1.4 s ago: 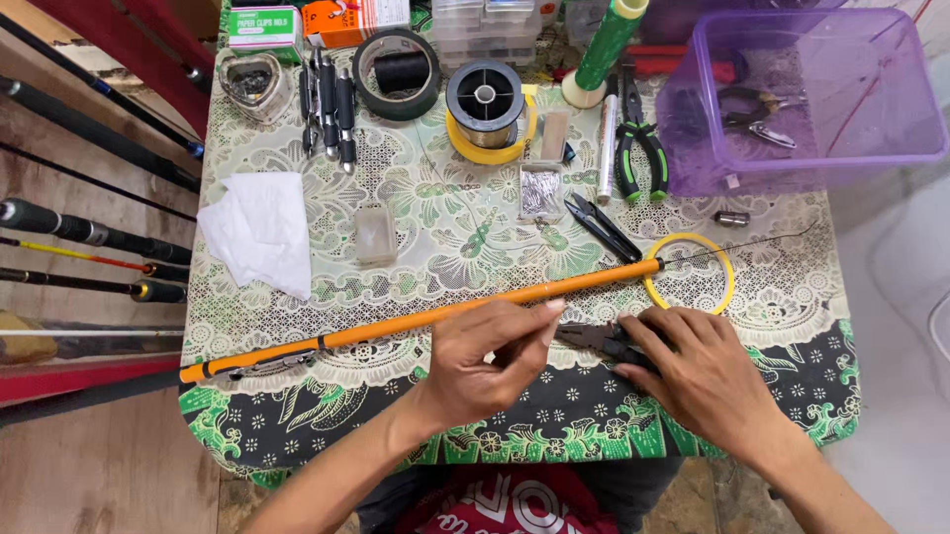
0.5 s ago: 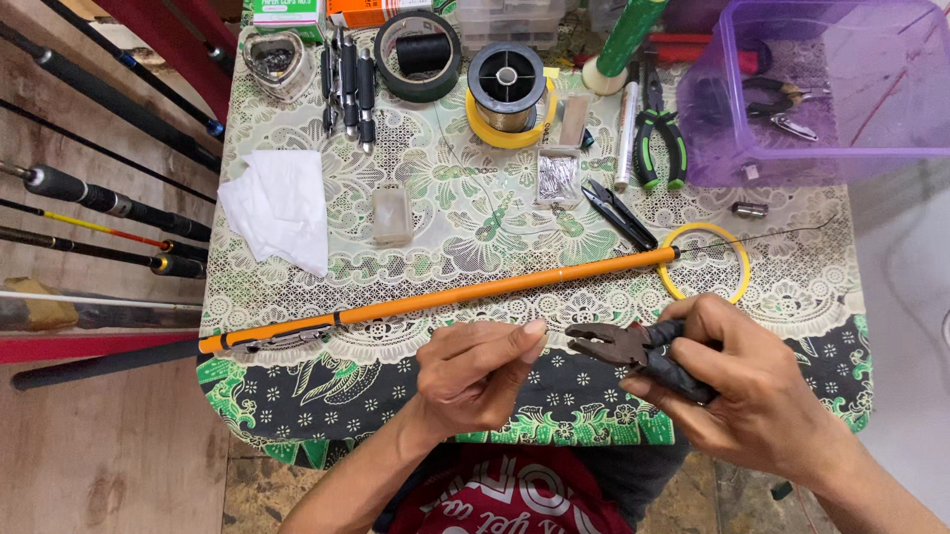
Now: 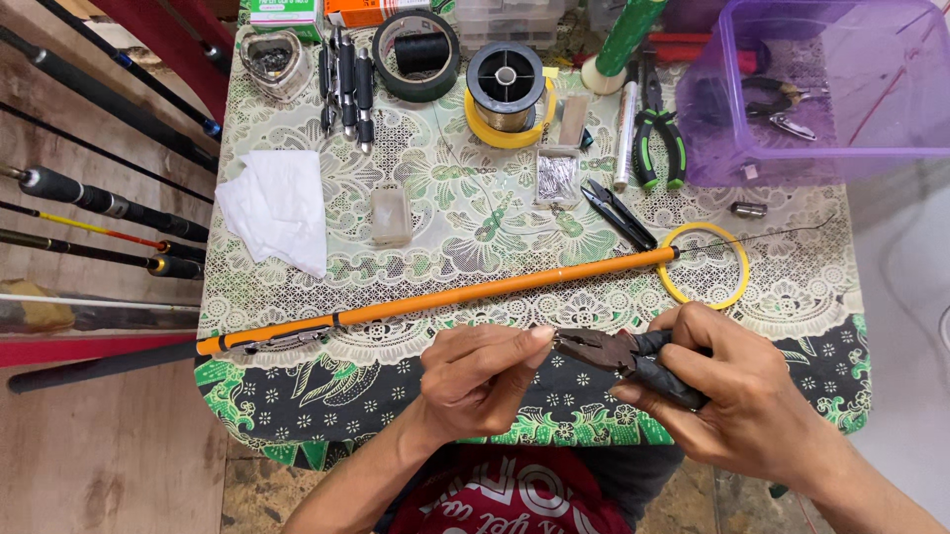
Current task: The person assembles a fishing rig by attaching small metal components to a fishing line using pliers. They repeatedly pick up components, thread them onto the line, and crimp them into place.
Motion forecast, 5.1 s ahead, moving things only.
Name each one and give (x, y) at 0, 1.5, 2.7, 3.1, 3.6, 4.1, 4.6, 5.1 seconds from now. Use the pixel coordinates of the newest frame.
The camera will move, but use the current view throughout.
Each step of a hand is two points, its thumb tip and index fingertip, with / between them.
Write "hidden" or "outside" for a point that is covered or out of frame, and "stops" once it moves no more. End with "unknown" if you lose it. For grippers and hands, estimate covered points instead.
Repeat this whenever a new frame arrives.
black-handled combination pliers: (635, 357) (644, 364) (650, 360) (651, 358) (642, 370) (644, 369) (653, 373) (682, 365)
left hand: (541, 344)/(540, 332) (546, 325)/(556, 321) (549, 320)/(557, 319) (556, 324)/(558, 320) (553, 322)/(572, 321) (560, 322)/(578, 322) (580, 327)/(592, 324) (555, 320)/(566, 333)
right hand: (622, 392)/(689, 389) (625, 393)/(668, 400) (655, 360)/(703, 396) (658, 347)/(700, 386) (620, 394)/(662, 410) (618, 391)/(655, 400) (667, 384)/(634, 365) (702, 375)/(661, 366)

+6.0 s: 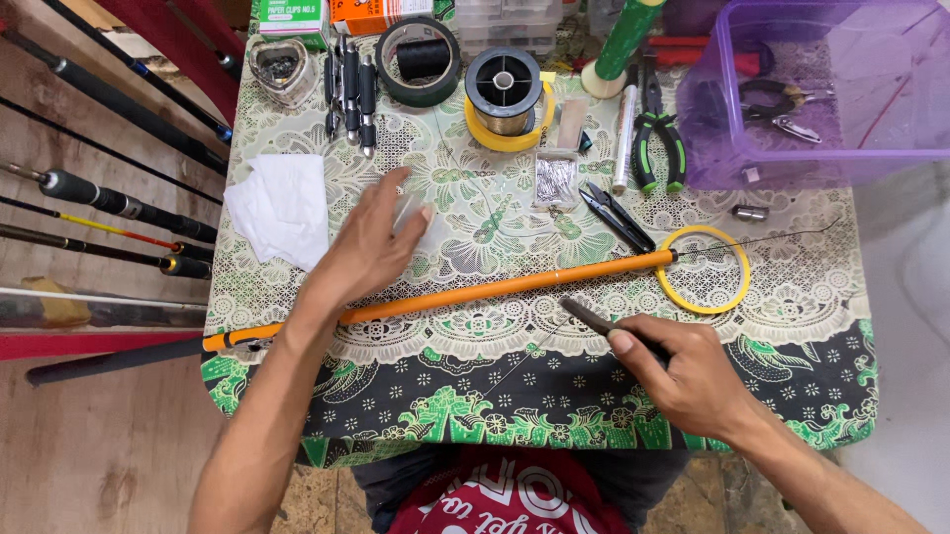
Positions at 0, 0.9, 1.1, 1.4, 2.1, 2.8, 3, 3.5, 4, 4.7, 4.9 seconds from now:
black-handled combination pliers: (623, 334) (587, 341) (589, 341) (599, 325) (598, 296) (591, 258) (587, 263) (582, 280) (593, 274) (594, 268) (587, 275)
small translucent plastic case: hidden (495, 296) (501, 297) (545, 262) (453, 233) (386, 212) stops
left hand: (425, 209)/(410, 169) (512, 280)/(537, 269) (517, 283)/(541, 269) (557, 268)/(549, 250) (410, 212)/(384, 166) (546, 227)/(534, 190) (532, 230)/(532, 206) (516, 233)/(521, 224) (516, 237)/(522, 229) (522, 234)/(523, 225) (517, 247)/(521, 234)
right hand: (615, 338)/(619, 358) (582, 350)/(582, 346) (588, 350)/(584, 343) (569, 323)/(582, 334) (578, 312)/(618, 278) (561, 276)/(614, 306) (562, 283)/(603, 317) (553, 301)/(604, 317) (564, 277)/(621, 309) (576, 266)/(623, 301) (561, 287)/(606, 304)

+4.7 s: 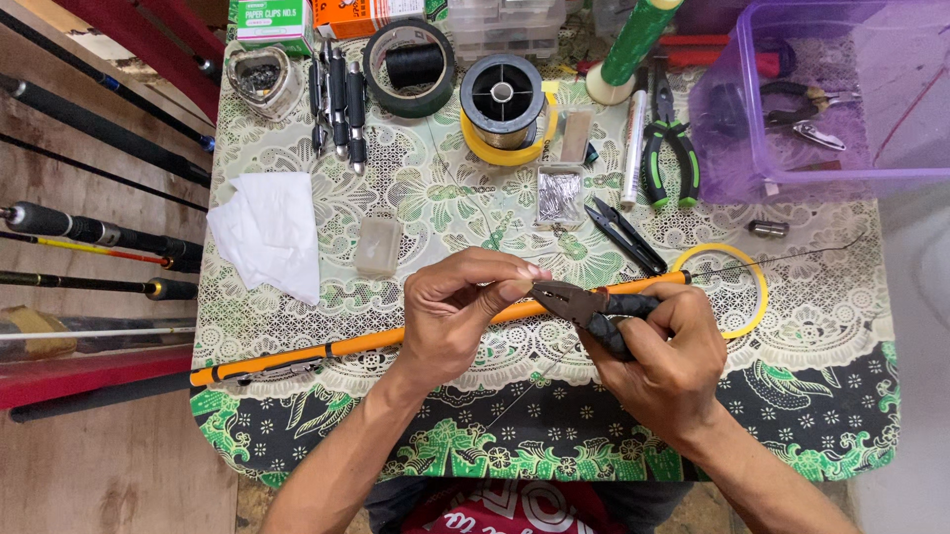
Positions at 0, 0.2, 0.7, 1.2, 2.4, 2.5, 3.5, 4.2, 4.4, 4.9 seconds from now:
black-handled combination pliers: (604, 311) (596, 321) (594, 327) (603, 324) (585, 351) (584, 351) (579, 344) (652, 293) (667, 286) (665, 287)
left hand: (525, 288)/(526, 281) (520, 307)/(524, 293) (521, 317)/(521, 303) (523, 309)/(523, 295) (516, 311)/(521, 299) (515, 309)/(522, 299) (518, 297)/(524, 290) (485, 235)/(496, 239) (477, 219)/(488, 222) (482, 198)/(488, 200)
right hand: (585, 309)/(636, 350) (568, 334)/(618, 354) (565, 343)/(620, 361) (580, 318)/(641, 364) (568, 373)/(615, 398) (568, 373)/(611, 400) (563, 367)/(614, 392) (635, 314)/(656, 375) (657, 294)/(670, 363) (649, 300)/(665, 362)

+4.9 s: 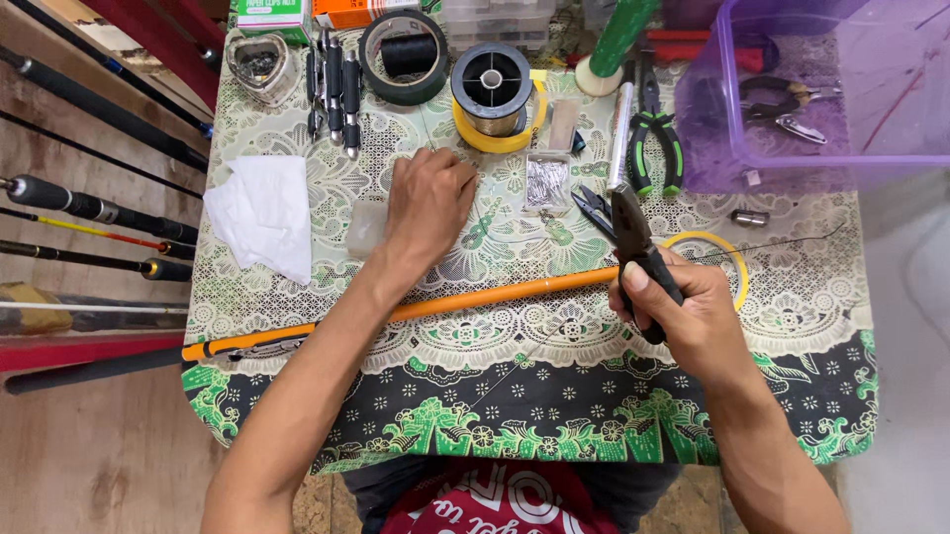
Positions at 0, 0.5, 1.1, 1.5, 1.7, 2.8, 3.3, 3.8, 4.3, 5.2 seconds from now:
black-handled combination pliers: (640, 260) (640, 257) (638, 249) (622, 268) (624, 310) (579, 363) (564, 348) stops
short piece of thin fishing line: (497, 384) (497, 384) hidden hidden hidden (443, 157) (455, 178) (482, 205) (490, 211) (491, 213)
left hand: (469, 179)/(475, 182) (464, 179)/(472, 180) (540, 340)/(534, 326) (501, 363)/(540, 342) (518, 358)/(537, 340) (437, 180)/(454, 166) (446, 190)/(457, 178) (476, 221)/(485, 213) (478, 226)/(488, 216) (479, 228)/(491, 218)
right hand: (624, 270)/(639, 332) (624, 271)/(636, 330) (613, 269)/(631, 313) (599, 283)/(642, 321) (603, 334)/(637, 350) (578, 376)/(585, 364) (567, 234)/(563, 225) (539, 185)/(536, 169) (545, 181)/(540, 168) (551, 176)/(551, 160)

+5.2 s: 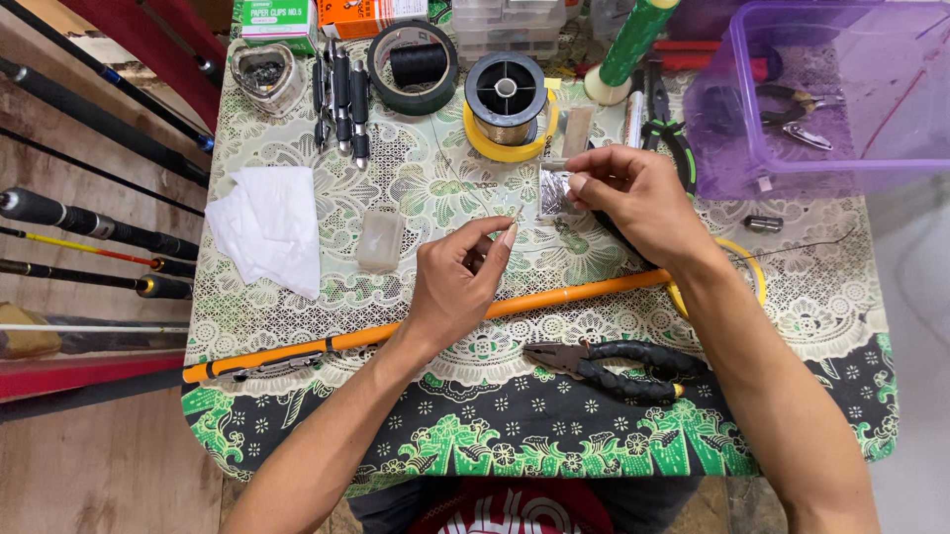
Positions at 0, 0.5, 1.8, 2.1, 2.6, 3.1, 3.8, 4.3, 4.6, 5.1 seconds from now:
short piece of thin fishing line: (515, 221) (521, 214) (557, 244) (563, 246) (565, 244) (560, 240) (560, 267) (562, 262) (563, 258) (569, 263)
left hand: (505, 237)/(517, 226) (508, 242)/(520, 222) (544, 267)/(563, 240) (543, 271)/(565, 246) (543, 272)/(557, 244) (532, 267)/(544, 246) (551, 283)/(577, 266) (547, 281)/(572, 257) (543, 277)/(567, 256) (554, 279)/(571, 264)
right hand: (573, 184)/(572, 168) (584, 204)/(582, 193) (570, 257)/(593, 246) (569, 260)/(593, 246) (590, 254)/(604, 245) (588, 252)/(582, 241) (568, 273)/(558, 250) (567, 266)/(558, 259) (572, 262)/(558, 262) (572, 266)/(561, 273)

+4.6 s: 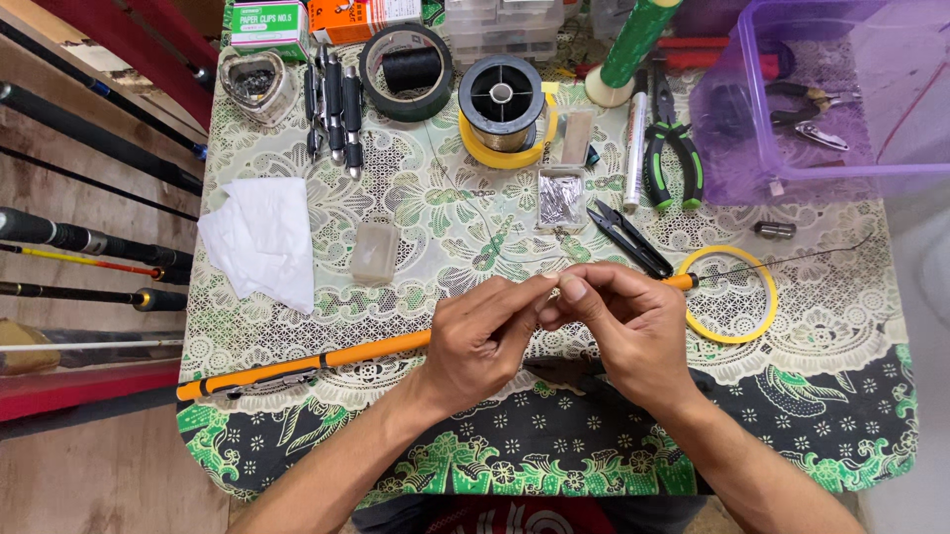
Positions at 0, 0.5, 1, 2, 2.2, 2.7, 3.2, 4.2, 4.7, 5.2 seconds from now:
black-handled combination pliers: (591, 380) (591, 380) (591, 380) (641, 396) (652, 428) (628, 430) (626, 433) (635, 466) (635, 475) (640, 445)
short piece of thin fishing line: (557, 279) (562, 285) (526, 256) (529, 345) (526, 386) (533, 412) (536, 415) (544, 438) stops
left hand: (536, 299)/(560, 280) (547, 303)/(563, 288) (517, 280)/(526, 259) (525, 371)/(521, 353) (522, 412)/(515, 399) (526, 426)/(522, 415) (525, 426)/(526, 420) (533, 443)/(538, 450) stops
right hand: (567, 283)/(552, 282) (566, 287)/(555, 294) (560, 322)/(549, 322) (624, 432)/(637, 358) (624, 449)/(671, 441) (608, 461)/(672, 466) (608, 462)/(673, 466) (612, 503)/(641, 514) (612, 508)/(648, 519) (631, 466)/(698, 483)

